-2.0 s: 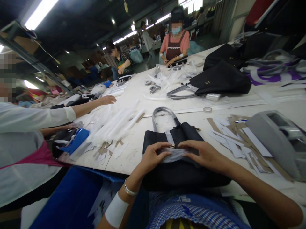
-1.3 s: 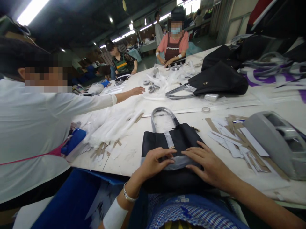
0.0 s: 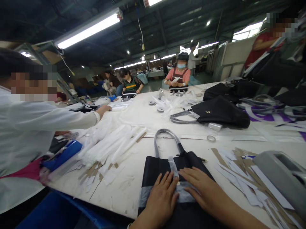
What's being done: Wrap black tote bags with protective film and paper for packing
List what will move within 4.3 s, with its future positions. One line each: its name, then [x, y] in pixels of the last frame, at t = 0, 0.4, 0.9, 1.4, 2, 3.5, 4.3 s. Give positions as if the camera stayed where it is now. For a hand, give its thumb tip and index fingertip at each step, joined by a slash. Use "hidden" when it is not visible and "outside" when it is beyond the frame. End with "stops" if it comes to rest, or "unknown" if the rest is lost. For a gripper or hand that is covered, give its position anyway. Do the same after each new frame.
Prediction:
black tote bag: [176, 188] [179, 180] [176, 171] [174, 169] [174, 164] [172, 149] [179, 160]
coiled film-wrapped shoulder strap: [160, 109] [160, 109] [160, 109] [160, 109] [160, 109] [157, 110] [172, 123]
left hand: [178, 195]/[180, 178] [172, 171]/[174, 165] [160, 130]/[160, 130] [160, 127]/[161, 127] [161, 122]/[163, 123] [162, 127]/[163, 130] [161, 126]/[164, 129]
right hand: [187, 189]/[177, 176] [168, 136]/[167, 131] [170, 129]/[169, 128] [166, 127]/[165, 128] [167, 125]/[164, 123] [157, 114]/[159, 112] [180, 116]/[180, 117]

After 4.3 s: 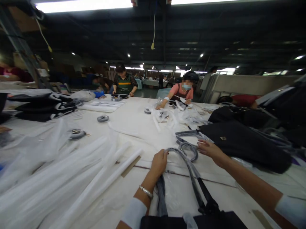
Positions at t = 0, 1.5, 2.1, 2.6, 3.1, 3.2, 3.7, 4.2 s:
black tote bag: [194, 223] outside outside outside outside outside outside outside
coiled film-wrapped shoulder strap: [188, 151] [224, 192] [237, 194] [232, 193] [238, 206] [243, 212] [231, 218] outside
left hand: [167, 151]/[168, 155] [203, 179]/[193, 167] [213, 191]/[205, 171] [212, 195]/[201, 177] [233, 228]/[202, 191] outside/[201, 193] outside/[197, 198] outside/[201, 206]
right hand: [198, 141]/[195, 141] [210, 192]/[198, 187] [234, 195]/[205, 185] [229, 197]/[203, 186] [229, 214]/[205, 208] outside/[219, 221] outside outside

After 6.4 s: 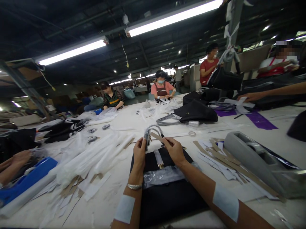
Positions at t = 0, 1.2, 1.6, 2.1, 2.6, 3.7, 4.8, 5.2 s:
black tote bag: [167, 181] [168, 182] [168, 182] [163, 176] [166, 180] stops
coiled film-wrapped shoulder strap: [152, 134] [151, 134] [151, 134] [152, 133] [159, 134] stops
brown and white paper strip: [157, 137] [155, 142] [155, 142] [151, 139] [152, 139] [150, 140] [152, 142] [153, 142]
left hand: [146, 139]/[146, 137] [145, 139]/[145, 137] [145, 139]/[145, 137] [146, 140]/[143, 138] [153, 142]/[152, 139] [153, 142]/[147, 136] [152, 143]/[152, 141] [152, 144]/[152, 141]
right hand: [163, 139]/[162, 140] [162, 142]/[161, 143] [161, 143]/[160, 144] [153, 138]/[153, 138] [153, 140]/[152, 142] [154, 142]/[152, 141] [153, 143]/[154, 141] [153, 143]/[155, 142]

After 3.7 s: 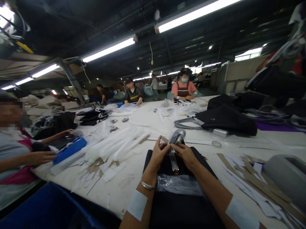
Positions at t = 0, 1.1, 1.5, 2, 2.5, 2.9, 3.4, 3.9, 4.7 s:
piece of clear tape: hidden hidden hidden hidden hidden hidden outside outside [178, 148]
left hand: [170, 145]/[164, 137] [169, 145]/[170, 143] [169, 146]/[170, 143] [172, 149]/[173, 141] [171, 145]/[169, 141] [171, 145]/[167, 140] [172, 146]/[167, 140] [171, 146]/[166, 140] [172, 146]/[169, 141]
right hand: [172, 145]/[170, 143] [171, 146]/[171, 143] [171, 145]/[172, 144] [173, 144]/[173, 143] [173, 144]/[171, 142] [297, 175]/[293, 171] outside outside [181, 149]/[179, 147]

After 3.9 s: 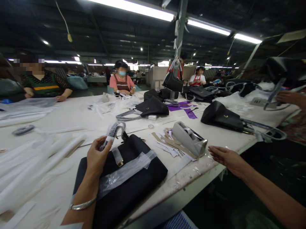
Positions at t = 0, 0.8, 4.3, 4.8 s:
black tote bag: [122, 178] [130, 174] hidden hidden
piece of clear tape: [208, 151] [116, 141] hidden hidden
right hand: [209, 148]/[209, 148] [119, 140]/[118, 139] unknown

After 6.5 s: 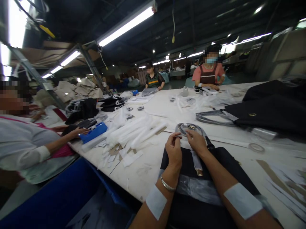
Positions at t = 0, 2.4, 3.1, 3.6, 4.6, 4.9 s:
black tote bag: [210, 194] [197, 179] [191, 169] [195, 167] [211, 186] [206, 186]
coiled film-wrapped shoulder strap: [189, 131] [189, 130] [187, 128] [188, 127] [205, 128] [200, 127]
brown and white paper strip: hidden hidden hidden [129, 136] [199, 135] [203, 136]
left hand: [178, 138]/[180, 134] [125, 136]/[130, 136] [131, 137]/[133, 138] [131, 130]/[131, 130] [204, 114]/[203, 110] [189, 107]/[188, 104]
right hand: [187, 135]/[183, 132] [185, 135]/[184, 132] [184, 138]/[183, 136] [184, 138]/[182, 136] [196, 128]/[189, 120] [199, 126]/[192, 124]

